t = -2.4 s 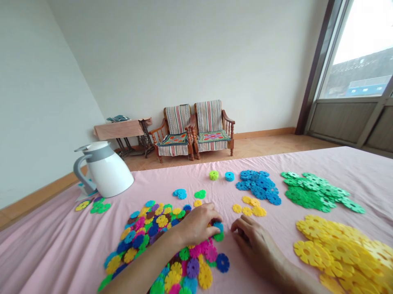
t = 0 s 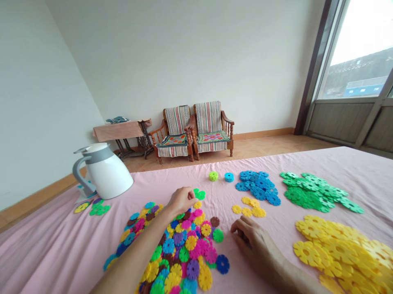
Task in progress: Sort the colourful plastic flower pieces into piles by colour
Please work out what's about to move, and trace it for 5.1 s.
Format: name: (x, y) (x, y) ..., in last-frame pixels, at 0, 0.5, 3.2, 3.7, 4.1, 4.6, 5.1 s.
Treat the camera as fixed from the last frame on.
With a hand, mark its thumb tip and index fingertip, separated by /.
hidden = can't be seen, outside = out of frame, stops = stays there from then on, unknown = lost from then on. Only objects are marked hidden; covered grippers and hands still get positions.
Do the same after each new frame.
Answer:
yellow flower piece: hidden hidden (201, 217) (200, 218) (223, 211) (236, 209) hidden
left hand: (196, 201)/(194, 201) (203, 204)/(202, 203) (200, 218)/(205, 214) (198, 221)/(201, 216) (221, 209)/(222, 207) (209, 226)/(210, 223) (207, 237)/(206, 230)
right hand: (238, 235)/(234, 239) (238, 234)/(234, 238) (218, 293)/outside (227, 287)/outside (241, 264)/(245, 279) (240, 267)/(246, 282) (241, 267)/(247, 282)

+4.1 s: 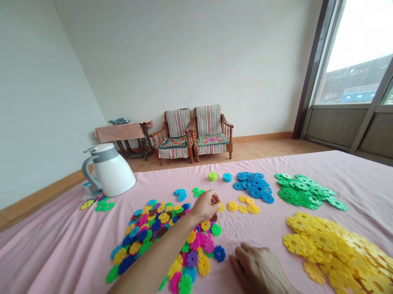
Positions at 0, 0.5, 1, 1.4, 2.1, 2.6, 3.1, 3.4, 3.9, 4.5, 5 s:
yellow flower piece: (220, 207) (232, 206) hidden hidden hidden hidden hidden hidden hidden hidden hidden
yellow flower piece: hidden hidden hidden hidden (203, 218) (204, 217) (220, 201) (231, 208) stops
brown flower piece: (214, 217) (214, 217) (214, 217) (214, 217) (214, 217) (214, 217) (214, 217) (214, 217) (213, 216) (216, 193) (216, 194)
left hand: (218, 206)/(219, 203) (207, 221)/(208, 218) (205, 230)/(204, 224) (210, 221)/(210, 219) (202, 215)/(208, 212) (202, 224)/(205, 218) (217, 201)/(217, 198) (213, 211)/(215, 208) (211, 221)/(213, 216) (212, 193)/(213, 190) (190, 219)/(197, 220)

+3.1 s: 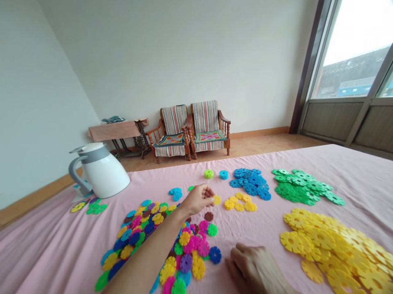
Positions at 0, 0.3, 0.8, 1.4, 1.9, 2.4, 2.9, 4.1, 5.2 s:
yellow flower piece: (216, 200) (227, 208) stops
brown flower piece: (209, 216) (209, 216) (208, 216) (212, 192) stops
brown flower piece: hidden hidden hidden hidden (186, 215) (185, 215) (186, 219) (210, 198) (210, 198)
brown flower piece: hidden hidden hidden hidden (193, 229) (193, 229) (193, 229) (194, 227) (213, 197)
left hand: (212, 200)/(213, 197) (209, 210)/(211, 207) (207, 221)/(209, 216) (208, 191)/(209, 189) (184, 220)/(192, 220) (184, 222)/(187, 222) (184, 233)/(187, 228) (192, 237)/(194, 227) (183, 214)/(185, 212)

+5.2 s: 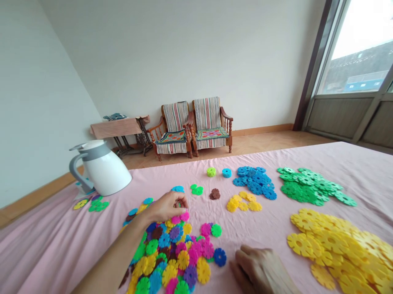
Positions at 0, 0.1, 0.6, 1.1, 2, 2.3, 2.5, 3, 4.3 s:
left hand: (186, 213)/(188, 211) (178, 225)/(181, 221) (172, 239)/(174, 233) (178, 223)/(177, 222) (183, 222)/(192, 216) (178, 212)/(181, 210) (164, 202)/(166, 197) (168, 220)/(172, 212) (171, 206)/(174, 205)

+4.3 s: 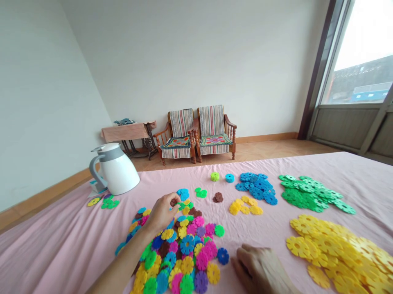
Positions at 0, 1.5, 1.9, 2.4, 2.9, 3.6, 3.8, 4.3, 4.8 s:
left hand: (177, 206)/(180, 205) (143, 210)/(147, 208) (163, 239)/(166, 219) (155, 207)/(160, 206) (145, 206)/(155, 210) (161, 223)/(168, 219) (159, 219)/(163, 223) (159, 217)/(165, 216) (162, 220)/(168, 218)

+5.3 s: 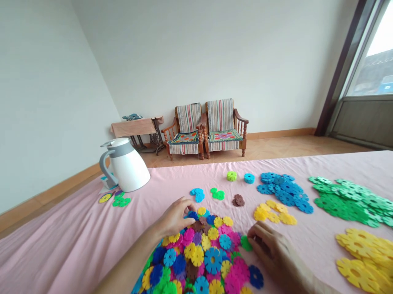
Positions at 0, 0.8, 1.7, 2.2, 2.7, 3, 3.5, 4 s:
dark blue flower piece: (193, 216) (190, 221) (174, 200) (174, 200) (174, 200) (174, 200) hidden hidden
dark blue flower piece: (211, 220) (211, 220) (211, 220) (212, 217) (188, 196) (173, 195) stops
left hand: (192, 220)/(197, 214) (188, 224)/(193, 223) (174, 197)/(175, 194) (210, 221)/(216, 218) (186, 197)/(186, 198) (171, 194)/(171, 194) (190, 219)/(195, 213) (189, 218)/(188, 212)

